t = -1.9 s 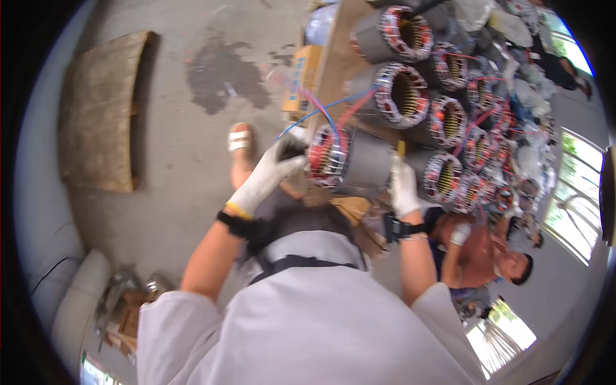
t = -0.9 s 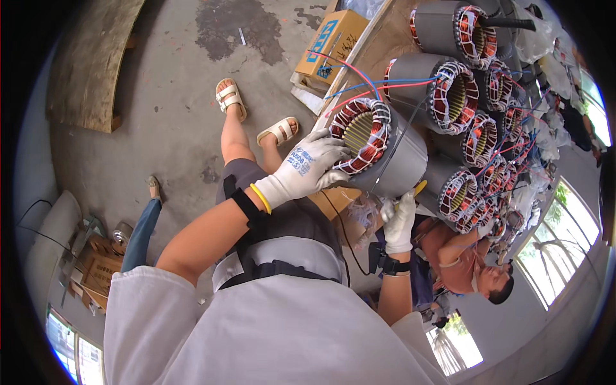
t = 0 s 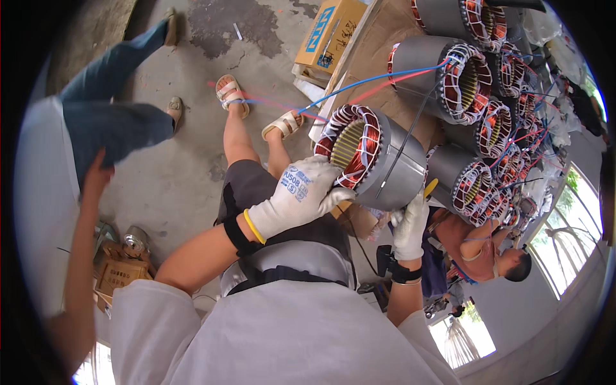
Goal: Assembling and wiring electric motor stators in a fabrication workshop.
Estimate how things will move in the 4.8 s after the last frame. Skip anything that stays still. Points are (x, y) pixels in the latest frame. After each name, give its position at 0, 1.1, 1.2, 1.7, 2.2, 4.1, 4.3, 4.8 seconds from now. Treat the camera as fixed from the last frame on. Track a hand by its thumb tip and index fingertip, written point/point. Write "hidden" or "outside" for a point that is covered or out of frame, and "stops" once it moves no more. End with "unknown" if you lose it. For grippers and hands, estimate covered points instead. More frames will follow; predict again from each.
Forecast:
wound motor stator with lead wires: (372, 158) (370, 160) (372, 160) (370, 159) (375, 151) (370, 161) (378, 140) (366, 161)
flat yellow stick tool: (429, 189) (427, 193) (430, 190) (432, 189) (439, 180) (432, 169) (430, 186) (432, 179)
left hand: (351, 194)/(339, 171) (349, 201)/(340, 171) (340, 209)/(346, 165) (309, 209)/(323, 160) (335, 194)/(345, 159) (348, 196)/(332, 175) (336, 180)/(345, 149) (345, 197)/(328, 182)
right hand: (421, 187)/(406, 179) (420, 191)/(404, 195) (422, 189)/(404, 191) (424, 187)/(405, 189) (429, 179)/(413, 177) (426, 176)/(403, 177) (423, 184)/(402, 184) (424, 180)/(405, 179)

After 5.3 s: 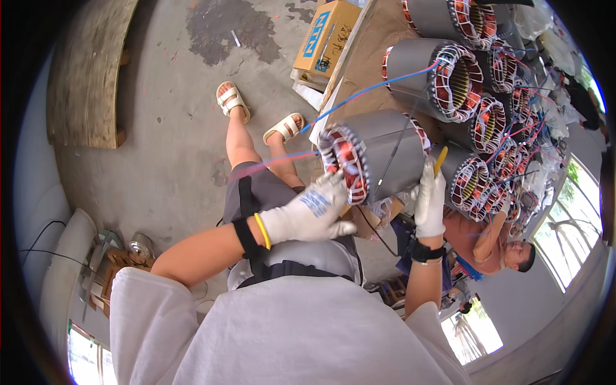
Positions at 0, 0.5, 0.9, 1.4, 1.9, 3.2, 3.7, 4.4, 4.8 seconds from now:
wound motor stator with lead wires: (373, 157) (371, 162) (372, 163) (371, 157) (369, 154) (368, 147) (338, 101) (367, 117) (366, 121)
flat yellow stick tool: (440, 162) (435, 151) (398, 217) (417, 199) (418, 195) (415, 157) (394, 168) hidden hidden
left hand: (350, 224)/(349, 186) (408, 117)/(403, 116) (357, 153)/(352, 140) (352, 183)/(340, 171) (343, 193)/(338, 162) (347, 143)/(339, 136) (314, 112)/(302, 108) (341, 149)/(332, 137) (354, 124)/(348, 113)
right hand: (429, 159)/(414, 161) (425, 151)/(417, 147) (392, 212)/(380, 217) (408, 197)/(393, 202) (412, 195)/(390, 195) (405, 155)/(393, 158) (388, 177)/(387, 170) (230, 231)/(225, 229) (299, 250)/(296, 241)

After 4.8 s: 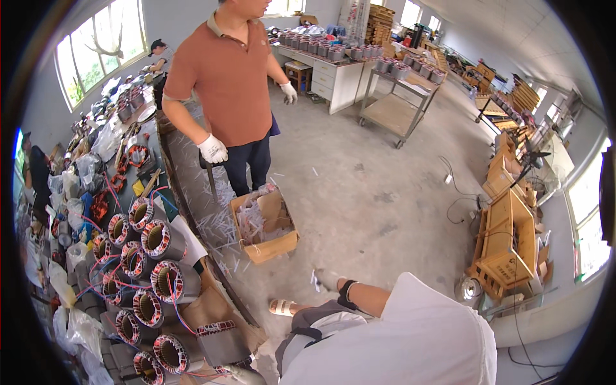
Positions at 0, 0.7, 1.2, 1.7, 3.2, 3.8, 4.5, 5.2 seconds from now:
flat yellow stick tool: hidden hidden hidden hidden (239, 268) (205, 314) (202, 316) (209, 312)
left hand: (229, 354)/(231, 346) (233, 352)/(233, 348) (231, 349)/(240, 344) (238, 366)/(238, 355) (225, 371)/(228, 362) (231, 358)/(242, 347) (233, 350)/(245, 344) (231, 357)/(237, 350)
right hand: (319, 268)/(317, 272) (324, 206)/(325, 213) (243, 304)/(247, 296) (223, 324)/(229, 317) (236, 264)/(238, 259) (209, 319)/(224, 313) (206, 322)/(219, 315) (212, 318)/(225, 313)

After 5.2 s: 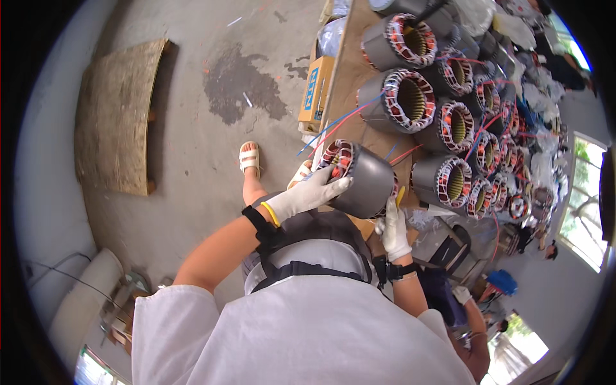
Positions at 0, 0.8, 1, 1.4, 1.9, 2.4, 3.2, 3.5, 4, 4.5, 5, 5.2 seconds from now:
wound motor stator with lead wires: (358, 179) (373, 179) (367, 173) (366, 172) (368, 164) (367, 160) (373, 165) (385, 175) (377, 172) (371, 160) (389, 186) (400, 197)
flat yellow stick tool: (399, 196) (362, 185) (335, 167) (416, 186) (419, 203) (403, 211) (440, 196) (408, 195) (387, 180) (388, 189) (431, 168) (449, 160)
left hand: (350, 179)/(343, 178) (335, 132)/(340, 144) (343, 135)/(345, 137) (348, 168)/(353, 131) (369, 147)/(370, 122) (377, 199)/(370, 185) (378, 197)/(384, 192) (394, 200)/(393, 190) (366, 201)/(375, 181) (370, 189)/(373, 177) (394, 188)/(393, 176) (412, 183)/(411, 170)
right hand: (394, 197)/(381, 203) (363, 192)/(374, 194) (339, 177)/(351, 178) (403, 186)/(397, 191) (399, 203)/(397, 197) (396, 207)/(399, 199) (418, 208)/(416, 195) (397, 208)/(397, 192) (377, 193)/(377, 181) (380, 195)/(380, 186) (410, 192)/(406, 180) (422, 189)/(418, 174)

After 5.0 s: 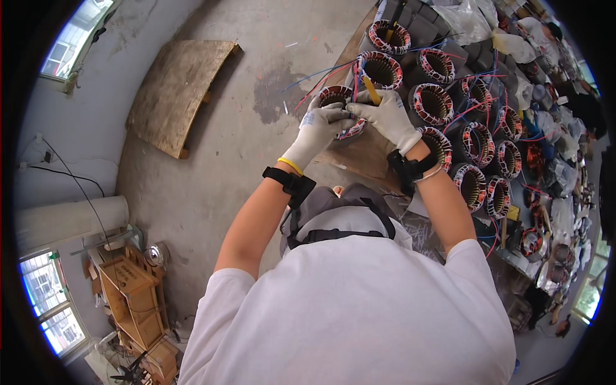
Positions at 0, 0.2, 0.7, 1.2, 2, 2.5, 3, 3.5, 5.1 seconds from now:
flat yellow stick tool: (371, 90) (379, 75) (378, 50) (372, 35) (366, 36) (363, 130) (361, 145) (337, 103) (395, 152)
left hand: (351, 126)/(352, 118) (355, 104)/(358, 100) (358, 82)/(357, 77) (357, 83)/(359, 79) (353, 81)/(356, 77) (342, 95)/(347, 93) (334, 112)/(338, 117) (315, 103)/(319, 97) (313, 98)/(319, 95)
right hand: (351, 108)/(352, 105) (354, 95)/(357, 92) (354, 71)/(358, 68) (353, 55)/(359, 66) (350, 55)/(351, 58) (342, 142)/(340, 135) (351, 144)/(352, 129) (345, 108)/(347, 110) (379, 143)/(378, 145)

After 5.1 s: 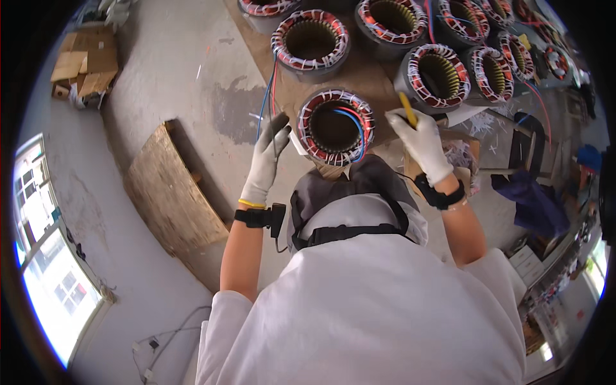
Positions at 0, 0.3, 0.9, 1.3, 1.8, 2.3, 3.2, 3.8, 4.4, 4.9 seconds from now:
wound motor stator with lead wires: (336, 127) (336, 127) (336, 127) (332, 128) (356, 120) (364, 103) (378, 101) (378, 101) (364, 103) (349, 97)
flat yellow stick tool: (408, 110) (375, 124) (379, 95) (337, 95) (387, 109) (404, 112) (381, 92) (314, 114) hidden hidden
left hand: (284, 133)/(282, 117) (270, 161)/(273, 151) (313, 170)/(294, 145) (328, 142)/(307, 124) (347, 130)/(325, 103) (346, 116)/(329, 106) (332, 133)/(311, 89) (344, 112)/(345, 83) (322, 118)/(300, 97) (323, 101)/(323, 82)
right hand: (387, 116)/(385, 114) (363, 129)/(366, 119) (367, 115)/(380, 97) (343, 109)/(349, 90) (375, 120)/(388, 115) (393, 113)/(406, 114) (388, 112)/(385, 99) (331, 146)/(329, 138) (372, 98)/(386, 79) (371, 80)/(371, 73)

